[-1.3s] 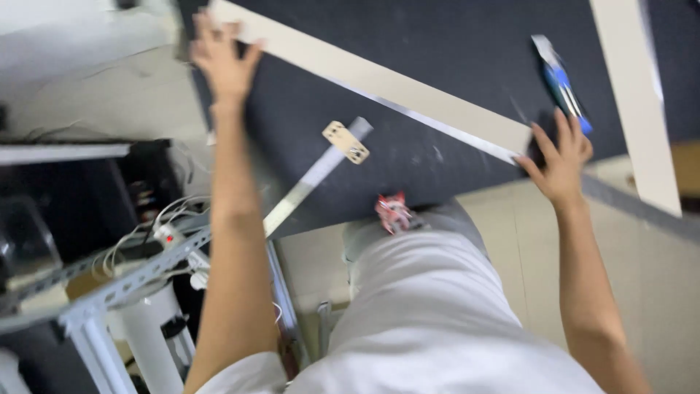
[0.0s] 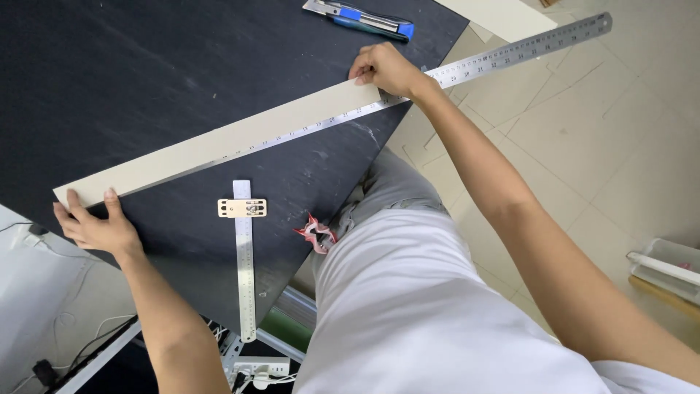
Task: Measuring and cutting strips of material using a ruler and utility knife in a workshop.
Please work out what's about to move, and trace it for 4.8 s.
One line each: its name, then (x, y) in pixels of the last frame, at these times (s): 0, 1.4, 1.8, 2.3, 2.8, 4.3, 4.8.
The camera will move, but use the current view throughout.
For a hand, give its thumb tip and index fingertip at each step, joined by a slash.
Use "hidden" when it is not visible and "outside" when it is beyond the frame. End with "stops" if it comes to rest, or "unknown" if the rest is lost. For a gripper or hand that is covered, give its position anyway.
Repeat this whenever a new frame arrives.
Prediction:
shorter beige cardboard strip: (219, 143) (218, 150) (217, 146) (154, 175) (148, 177) (123, 248) (90, 281)
long steel ruler: (366, 109) (366, 109) (366, 109) (337, 116) (341, 110) outside outside
short steel ruler with wooden stop: (245, 259) (245, 259) (245, 259) (245, 259) (245, 259) (241, 278) (299, 184)
left hand: (108, 188)/(68, 191) (109, 193)/(69, 196) (88, 222)/(52, 230) (129, 318)/(128, 320) (164, 327)/(160, 327) (209, 346)/(206, 343) (251, 326)/(245, 319)
right hand: (356, 81)/(351, 81) (358, 92)/(354, 91) (360, 54)/(358, 42) (384, 124)/(386, 96) (373, 109)/(382, 95) (252, 225)/(220, 195) (343, 93)/(342, 92)

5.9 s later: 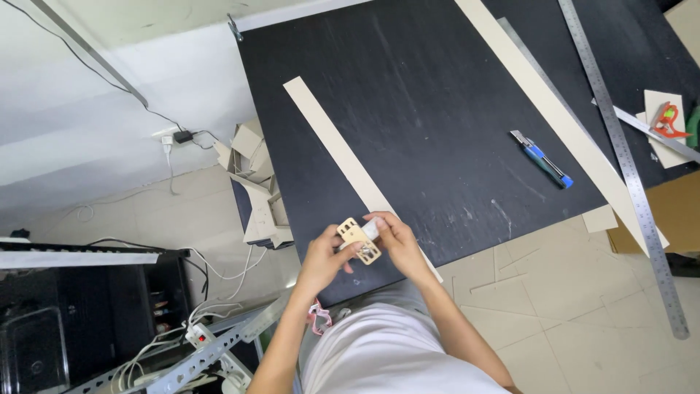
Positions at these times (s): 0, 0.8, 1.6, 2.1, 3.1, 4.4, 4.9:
shorter beige cardboard strip: (359, 177) (357, 180) (369, 210) (362, 210) (340, 205) (335, 211) (347, 224)
short steel ruler with wooden stop: (312, 280) (255, 301) (244, 304) (230, 247) (217, 216) (225, 212) (217, 212)
left hand: (361, 244)/(350, 235) (315, 245)/(304, 232) (293, 228)/(284, 224) (265, 182)/(257, 194) (264, 158)/(252, 162) (267, 151)/(264, 148) (265, 153)/(258, 151)
right hand: (378, 217)/(368, 215) (379, 235)/(389, 208) (408, 257)/(408, 230) (346, 187)/(353, 170) (299, 171)/(298, 150) (296, 180)/(291, 156) (291, 182)/(289, 160)

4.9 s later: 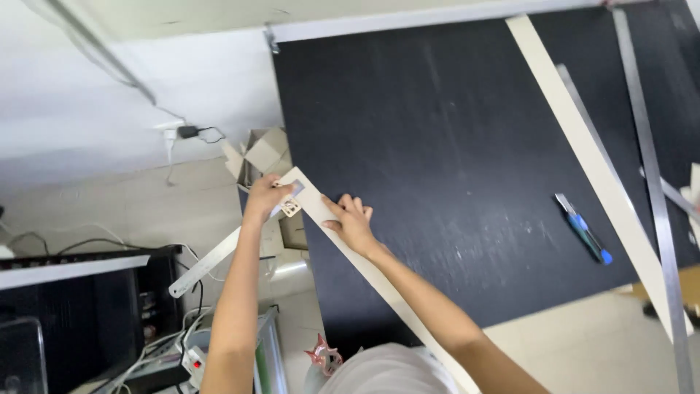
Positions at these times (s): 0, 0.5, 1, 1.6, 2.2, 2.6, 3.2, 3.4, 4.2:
shorter beige cardboard strip: (383, 285) (377, 281) (375, 266) (366, 266) (366, 266) (366, 266) (366, 266) (366, 266) (365, 246)
short steel ruler with wooden stop: (233, 241) (232, 242) (233, 241) (239, 235) (238, 236) (236, 236) (238, 235) (237, 237) (222, 205)
blue utility knife: (583, 230) (583, 230) (583, 230) (462, 195) (317, 200) (313, 198) (320, 202) (318, 201) (447, 284)
left hand: (296, 189)/(287, 183) (297, 189)/(291, 184) (298, 183)/(291, 181) (296, 183)/(291, 182) (296, 185)/(290, 183) (296, 186)/(289, 184) (297, 186)/(289, 183) (296, 185)/(289, 184) (279, 155)/(269, 145)
right hand: (323, 227)/(323, 201) (323, 225)/(320, 198) (541, 207)/(559, 200) (452, 215)/(461, 203) (333, 217)/(319, 191) (330, 217)/(314, 191) (337, 219)/(321, 194) (344, 224)/(320, 196) (432, 319)/(454, 310)

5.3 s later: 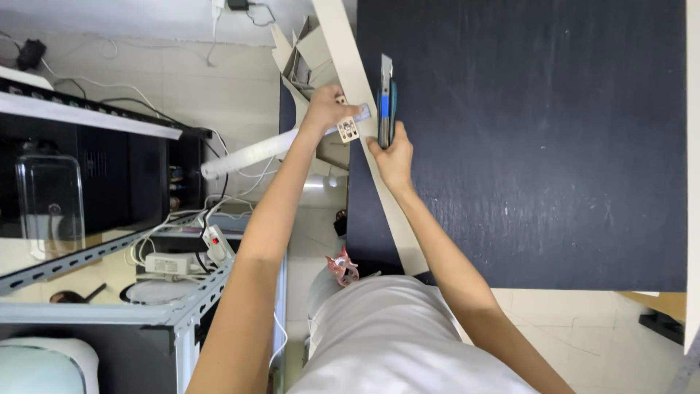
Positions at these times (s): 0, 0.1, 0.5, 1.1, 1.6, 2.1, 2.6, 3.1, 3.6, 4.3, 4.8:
shorter beige cardboard strip: (369, 129) (372, 130) (373, 133) (363, 136) (362, 141) (362, 141) (374, 130) (355, 147) (357, 161) (349, 189) (349, 189)
short steel ruler with wooden stop: (284, 142) (287, 139) (284, 138) (275, 125) (277, 128) (276, 127) (277, 137) (284, 247) (279, 250) (276, 247) (274, 245)
blue utility knife: (386, 102) (391, 100) (386, 113) (378, 110) (375, 141) (385, 151) (432, 213) (372, 220) (372, 229) (386, 254) (366, 272)
left hand: (370, 113)/(357, 102) (369, 113)/(355, 101) (366, 112)/(353, 101) (361, 115)/(347, 93) (360, 113)/(343, 95) (360, 112)/(343, 94) (362, 121)/(335, 92) (359, 233)/(345, 212) (360, 242)/(349, 221) (357, 240)/(346, 224) (356, 243)/(344, 225)
right hand: (369, 141)/(385, 132) (368, 139)/(385, 130) (376, 147)/(390, 140) (370, 141)/(379, 134) (380, 169)/(383, 134) (389, 177)/(394, 141) (420, 239)/(438, 224) (376, 254)/(386, 233) (371, 262)/(379, 243) (377, 279)/(387, 264) (367, 302)/(371, 276)

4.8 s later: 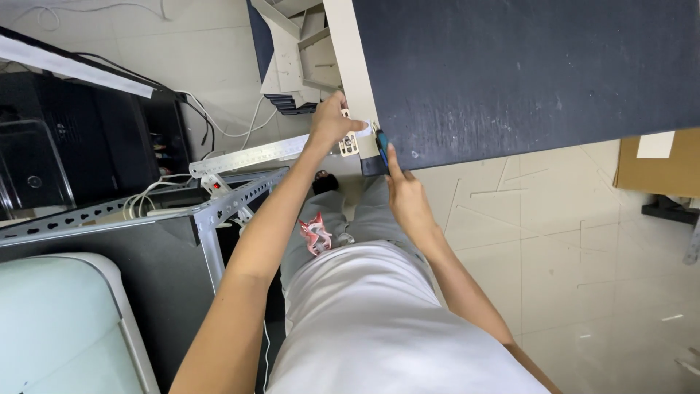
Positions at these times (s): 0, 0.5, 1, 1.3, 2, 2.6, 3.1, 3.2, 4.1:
shorter beige cardboard strip: (347, 44) (347, 44) (429, 5) outside outside outside outside outside outside
long steel ruler: (693, 243) (693, 243) (693, 243) (693, 243) outside outside stops
short steel ruler with wooden stop: (279, 149) (277, 143) (348, 145) (471, 29) (670, 3) stops
blue utility knife: (383, 148) (420, 155) (507, 145) (595, 106) outside outside outside outside (597, 48)
left hand: (365, 130)/(348, 114) (367, 127)/(353, 109) (439, 162)/(432, 149) (515, 133)/(512, 135) outside outside (508, 61)/outside (504, 64)/outside outside
right hand: (389, 180)/(389, 150) (414, 181)/(426, 161) (470, 147)/(485, 147) (555, 122)/(570, 122) outside outside outside outside (571, 72)/(576, 68)

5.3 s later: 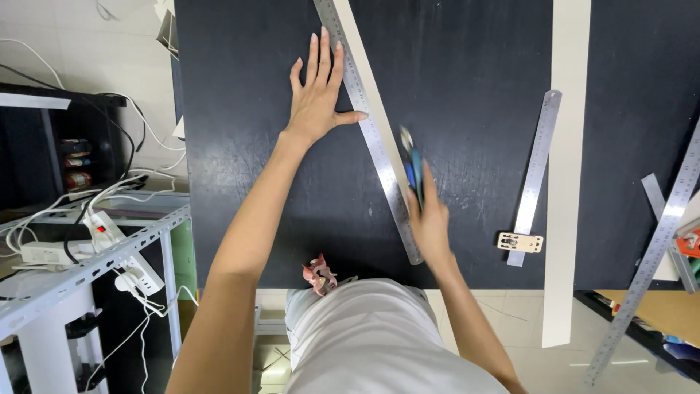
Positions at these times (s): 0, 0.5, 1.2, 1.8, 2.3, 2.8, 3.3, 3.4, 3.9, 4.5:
blue utility knife: (412, 167) (382, 126) (380, 119) stops
medium steel ruler: (366, 118) (358, 117) (359, 115) (362, 104) (365, 104) (364, 106) (365, 108) (364, 108) (367, 117) (365, 114)
right hand: (409, 195)/(424, 168) (390, 157)/(389, 124) (406, 165)/(385, 120) (407, 162)/(385, 120) (403, 162)/(383, 120) (405, 161)/(383, 119) (399, 160)/(382, 120) (399, 160)/(382, 120) (411, 163)/(383, 118) (403, 160)/(382, 118)

